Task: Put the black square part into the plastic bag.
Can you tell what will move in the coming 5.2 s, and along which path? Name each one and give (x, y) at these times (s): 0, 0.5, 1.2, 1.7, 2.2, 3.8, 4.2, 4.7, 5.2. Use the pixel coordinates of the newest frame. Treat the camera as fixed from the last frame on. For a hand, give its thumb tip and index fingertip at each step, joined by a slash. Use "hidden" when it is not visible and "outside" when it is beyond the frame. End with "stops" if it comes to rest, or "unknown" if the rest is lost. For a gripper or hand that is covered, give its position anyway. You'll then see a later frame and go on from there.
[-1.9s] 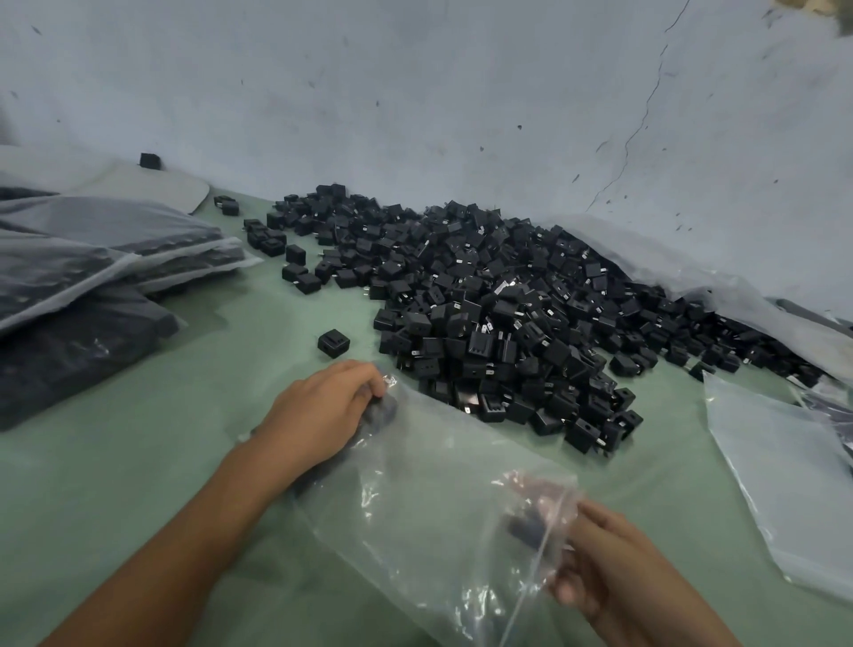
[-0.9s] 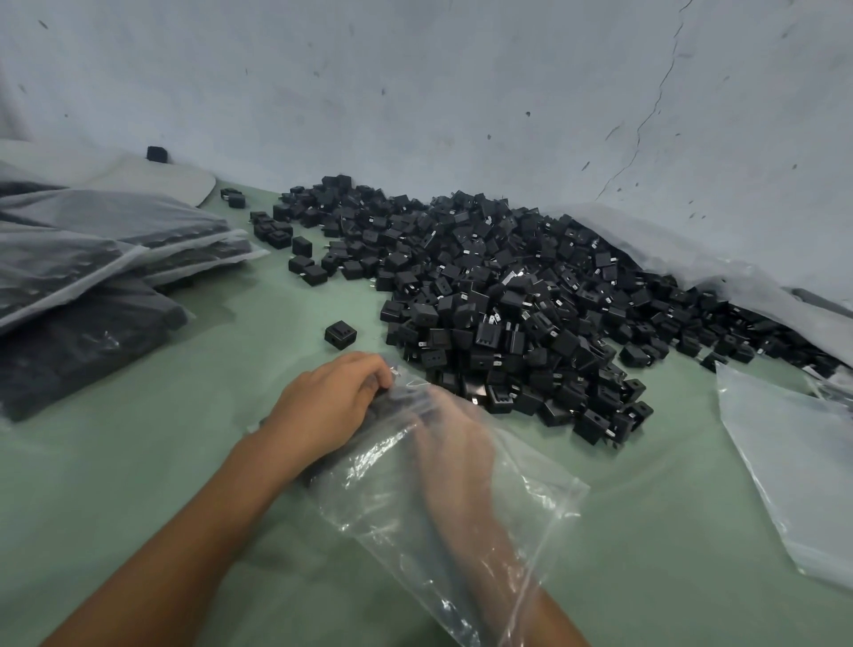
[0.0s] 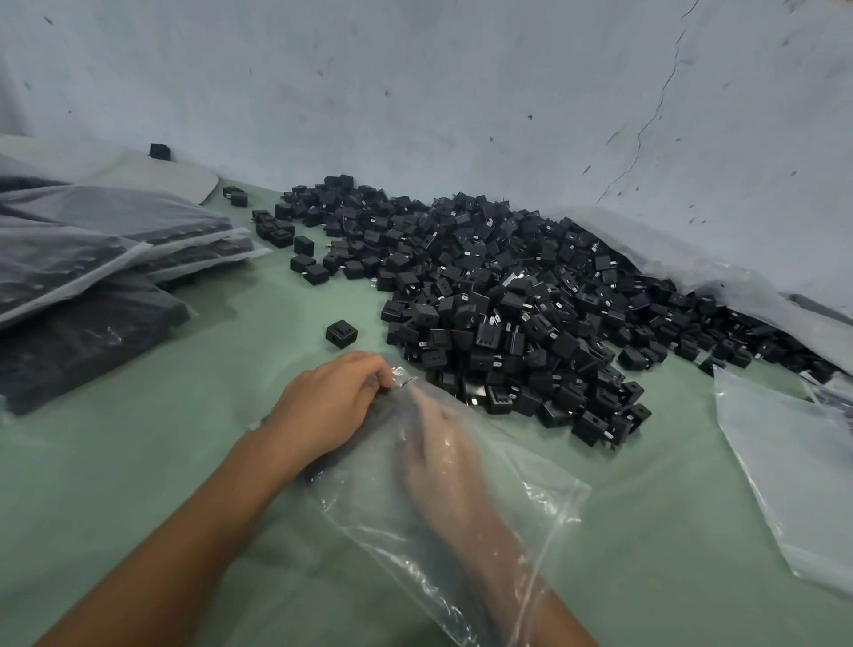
clear plastic zip bag: (432, 491) (429, 490) (430, 488) (428, 488) (438, 491) (505, 489) (499, 485) (492, 486) (477, 492)
left hand: (373, 375)/(384, 381) (375, 375)/(381, 358) (372, 371)/(362, 363) (373, 368)/(366, 358) (382, 374)/(377, 361) (562, 551)/(562, 514) (594, 531)/(577, 475) (582, 539)/(590, 479) (485, 503)/(489, 478)
right hand: (408, 428)/(408, 386) (399, 436)/(404, 393) (392, 433)/(403, 395) (400, 428)/(395, 380) (416, 438)/(412, 393) (642, 527)/(621, 510) (509, 520)/(490, 521) unknown

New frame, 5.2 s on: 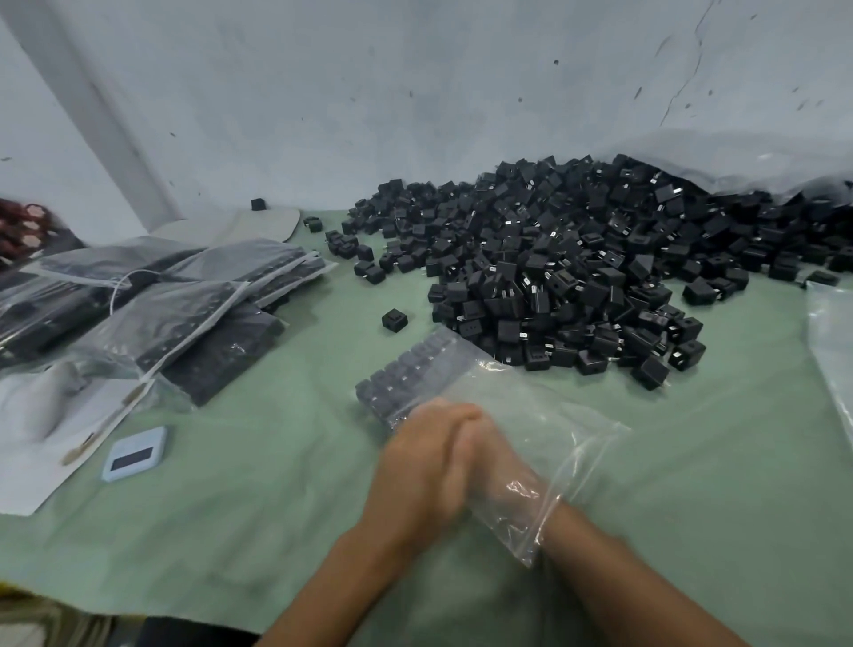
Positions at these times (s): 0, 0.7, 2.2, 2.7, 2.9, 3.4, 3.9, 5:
black square plug adapter: (650, 374) (650, 374) (652, 442) (458, 409) (432, 388) (425, 398) (425, 406) (419, 419)
left hand: (473, 432)/(485, 416) (389, 407)/(378, 399) (386, 405)/(385, 405) (387, 403)/(383, 404) (387, 402)/(384, 398) (385, 405)/(381, 402) (385, 407)/(387, 404) (388, 422)/(402, 410)
right hand: (433, 425)/(428, 421) (414, 436)/(406, 415) (673, 444)/(657, 438) (468, 427)/(457, 406) (433, 413)/(427, 391) (417, 417)/(403, 415) (414, 414)/(402, 419) (399, 445)/(403, 421)

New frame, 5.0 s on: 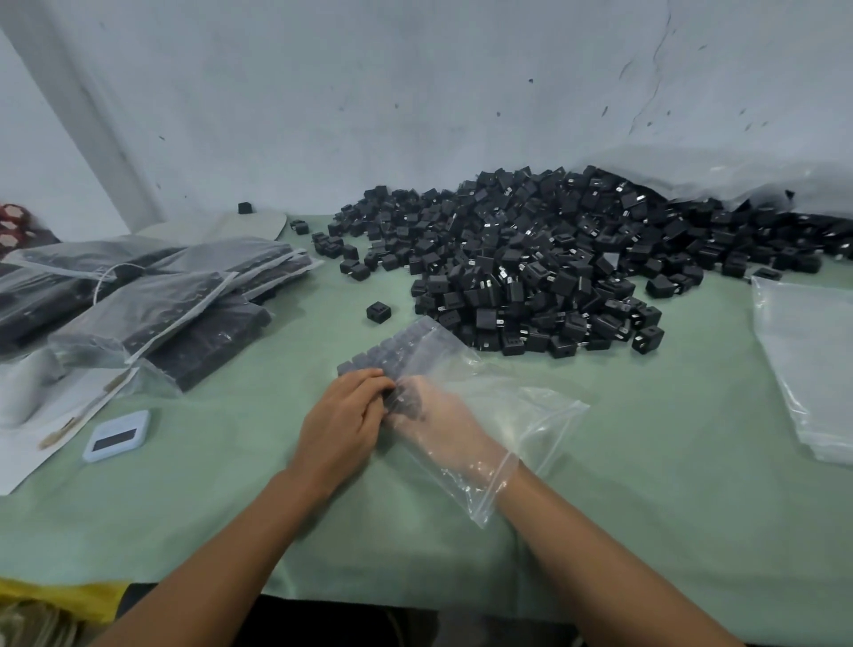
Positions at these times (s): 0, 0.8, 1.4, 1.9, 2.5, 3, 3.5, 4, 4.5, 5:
black square plug adapter: hidden hidden (598, 332) (554, 477) (426, 380) (424, 386) (431, 387) (428, 389) hidden hidden
left hand: (374, 398)/(387, 388) (382, 398)/(392, 389) (381, 397)/(391, 389) (380, 398)/(392, 389) (378, 401)/(390, 390) (377, 400)/(389, 389) (384, 394)/(408, 377) (398, 394)/(413, 369) stops
right hand: (384, 419)/(388, 398) (586, 329)/(573, 307) (584, 339)/(590, 319) (554, 489)/(534, 459) (424, 396)/(406, 384) (422, 378)/(411, 384) (425, 379)/(418, 377) (420, 385)/(418, 373) (474, 461)/(456, 432) (582, 351)/(563, 334)

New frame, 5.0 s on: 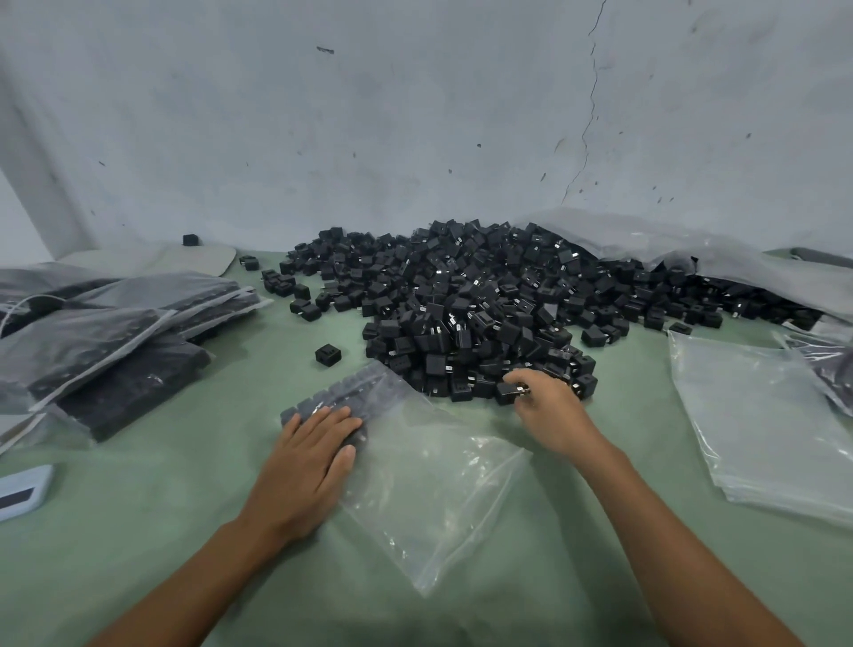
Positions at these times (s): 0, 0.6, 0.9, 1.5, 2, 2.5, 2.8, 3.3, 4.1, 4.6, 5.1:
black square plug adapter: (509, 391) (523, 384) (561, 440) (410, 453) (383, 419) (384, 425) (388, 422) (389, 422) hidden hidden hidden
black square plug adapter: hidden hidden (573, 408) (573, 408) (573, 408) (573, 408) (573, 408) (573, 408) (575, 406) (579, 405) (457, 524)
left hand: (347, 446)/(360, 418) (349, 446)/(359, 417) (350, 446)/(360, 416) (349, 447)/(359, 416) (348, 445)/(359, 414) (355, 435)/(367, 408) (357, 435)/(371, 409) (357, 436)/(377, 411) stops
right hand: (522, 398)/(505, 381) (534, 379)/(526, 371) (570, 431)/(551, 416) (414, 456)/(404, 443) (375, 429)/(367, 419) (384, 430)/(381, 406) (389, 425)/(388, 400) (392, 425)/(397, 394) (564, 412)/(559, 394) (577, 391)/(549, 384) (463, 516)/(447, 510)

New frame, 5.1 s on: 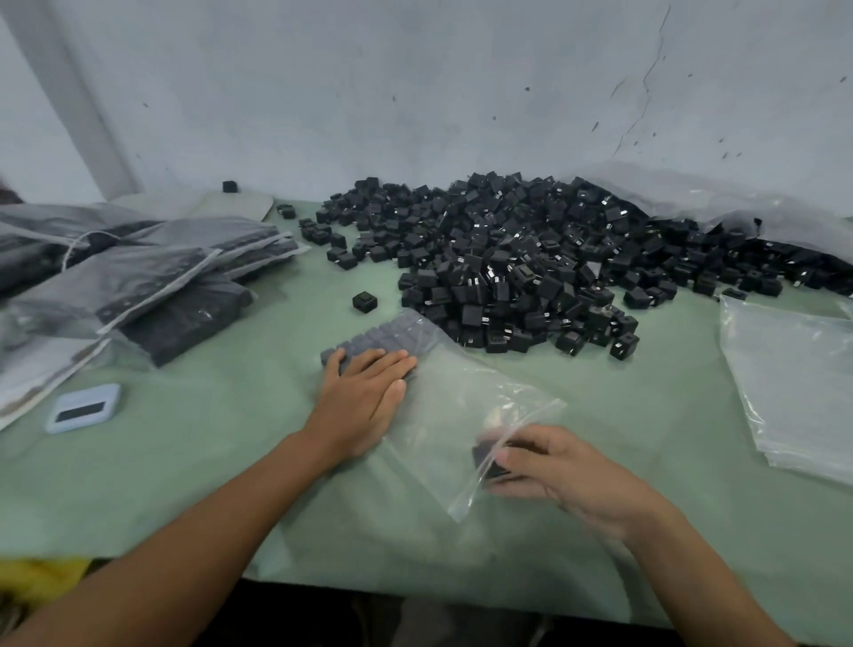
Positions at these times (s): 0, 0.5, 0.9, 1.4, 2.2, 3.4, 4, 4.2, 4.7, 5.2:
black square plug adapter: (490, 460) (435, 365) (432, 365) (427, 369) hidden hidden hidden hidden hidden hidden
bunch of black plug adapters: hidden hidden hidden (502, 311) (505, 303) (605, 369) (613, 375) (617, 372) (625, 375) (625, 375)
black square plug adapter: hidden hidden hidden hidden hidden hidden (579, 361) (579, 361) (591, 345) (486, 438)
right hand: (495, 454)/(480, 449) (450, 358)/(430, 358) (429, 364)/(417, 366) (419, 364)/(413, 362) (459, 294)/(455, 271) (551, 363)/(550, 352) (565, 433)/(566, 395) (577, 411)/(583, 384) (595, 345)/(586, 348) (492, 436)/(477, 434)

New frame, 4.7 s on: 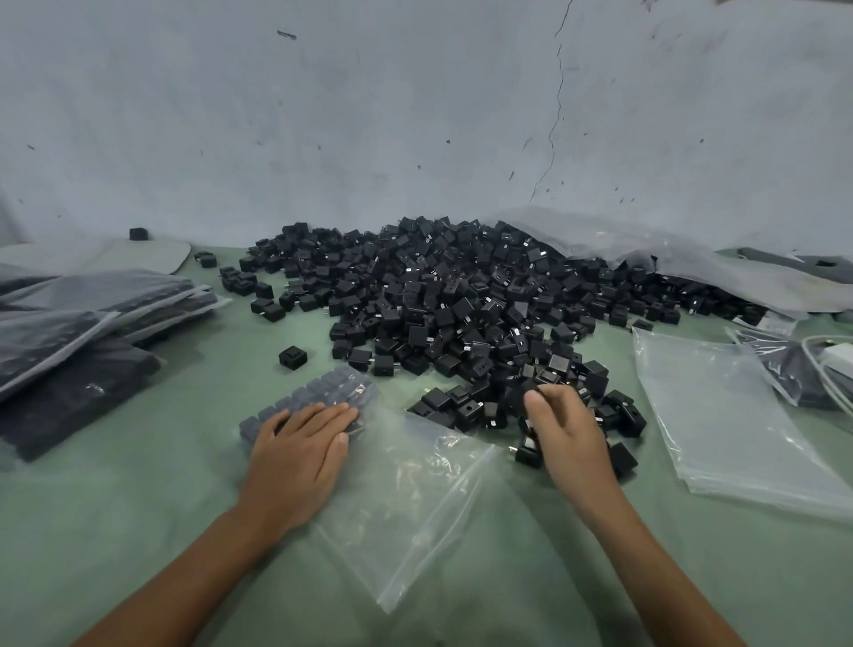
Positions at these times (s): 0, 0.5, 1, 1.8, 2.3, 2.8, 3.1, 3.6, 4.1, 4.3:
clear plastic zip bag: (369, 471) (373, 471) (373, 468) (346, 492) stops
black square plug adapter: (522, 400) (426, 513) (380, 420) (343, 430) (354, 425) hidden hidden hidden hidden hidden
black square plug adapter: hidden hidden hidden hidden hidden hidden hidden hidden (516, 459) (480, 557)
left hand: (339, 434)/(351, 416) (340, 431)/(355, 411) (336, 427)/(353, 406) (317, 447)/(332, 425) (344, 428)/(355, 407) stops
right hand: (528, 396)/(520, 399) (434, 505)/(418, 505) (379, 419)/(367, 408) (352, 440)/(352, 412) (344, 418)/(321, 464) (415, 486)/(395, 472) (498, 508)/(478, 511) (427, 434)/(426, 405) (525, 453)/(498, 446) (478, 556)/(452, 526)

